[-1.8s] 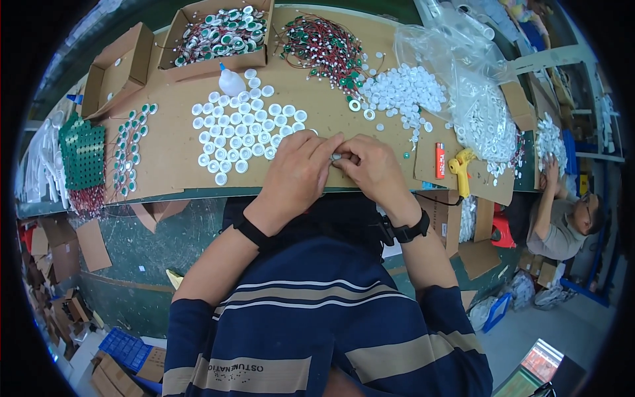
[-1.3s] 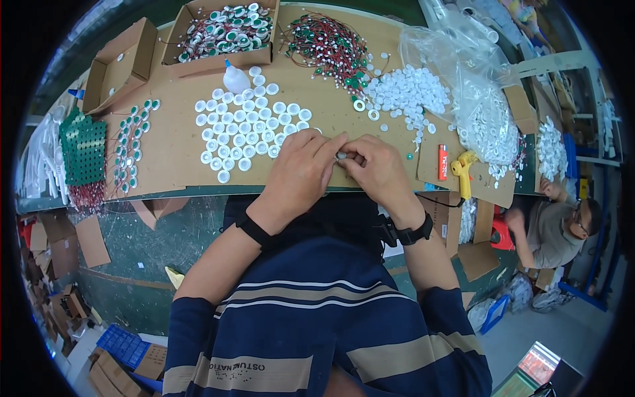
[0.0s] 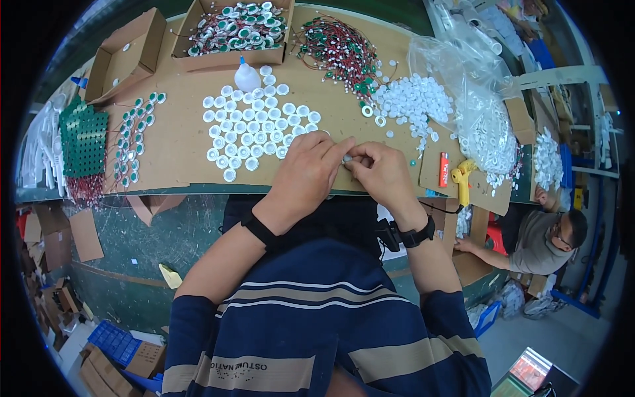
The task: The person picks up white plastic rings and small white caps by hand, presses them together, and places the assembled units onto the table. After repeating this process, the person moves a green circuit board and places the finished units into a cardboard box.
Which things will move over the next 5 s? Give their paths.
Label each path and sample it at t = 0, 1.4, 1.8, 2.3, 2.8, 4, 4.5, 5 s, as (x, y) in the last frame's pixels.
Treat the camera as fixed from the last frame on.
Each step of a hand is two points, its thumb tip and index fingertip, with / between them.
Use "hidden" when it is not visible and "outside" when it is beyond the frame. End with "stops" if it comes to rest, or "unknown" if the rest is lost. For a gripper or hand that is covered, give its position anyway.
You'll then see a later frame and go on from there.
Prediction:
large open cardboard box: (154, 206) (154, 206) (154, 206) (154, 206) (154, 206) (154, 206) (154, 206) (150, 182)
white plastic ring: (345, 162) hidden (347, 162) hidden hidden hidden (359, 156) (359, 156)
small white cap: (347, 158) (351, 158) (367, 147) (385, 136) (368, 147) hidden hidden hidden
left hand: (335, 163)/(353, 140) (337, 163)/(354, 140) (337, 165)/(352, 144) (320, 160)/(331, 151) (354, 149)/(373, 133) (371, 154)/(370, 153) (270, 208)/(272, 204) (167, 196)/(159, 189)
right hand: (349, 163)/(350, 153) (349, 160)/(353, 153) (352, 158)/(352, 153) (386, 140)/(390, 133) (366, 152)/(373, 145) (396, 130)/(402, 126) (411, 133)/(417, 129) (431, 141)/(438, 137)

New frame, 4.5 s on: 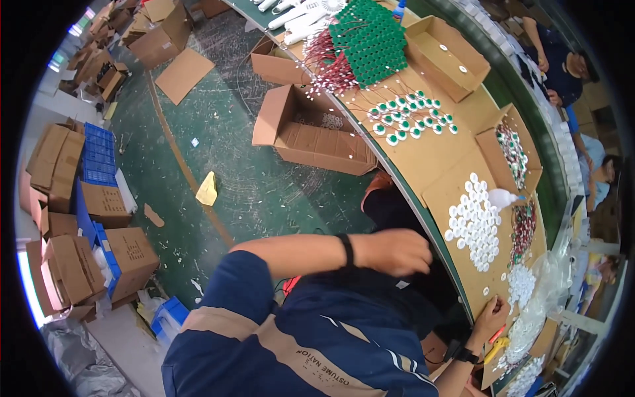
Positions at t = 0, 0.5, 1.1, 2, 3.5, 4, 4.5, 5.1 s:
large open cardboard box: (316, 132) (300, 124) (288, 145) (307, 140) (315, 158) (315, 153) (316, 145) (315, 154)
left hand: (413, 269)/(422, 270) (293, 146)/(293, 134) (310, 147)/(314, 147) (299, 193)/(309, 188) (305, 205)/(315, 197) (303, 200)/(314, 193) (293, 162)/(301, 153) (350, 216)/(364, 211)
right hand: (495, 298)/(499, 298) (499, 311)/(502, 311) (503, 323)/(505, 325) (504, 307)/(507, 310) (506, 302)/(507, 303) (504, 299)/(506, 300) (497, 297)/(499, 298) (492, 287)/(495, 287)

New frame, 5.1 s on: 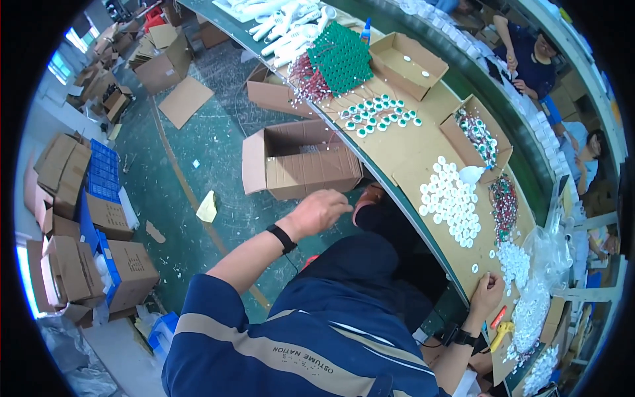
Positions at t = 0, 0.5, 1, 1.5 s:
left hand: (337, 210)/(350, 204) (445, 249)/(455, 249) (456, 270)/(461, 271) (444, 272)/(458, 274)

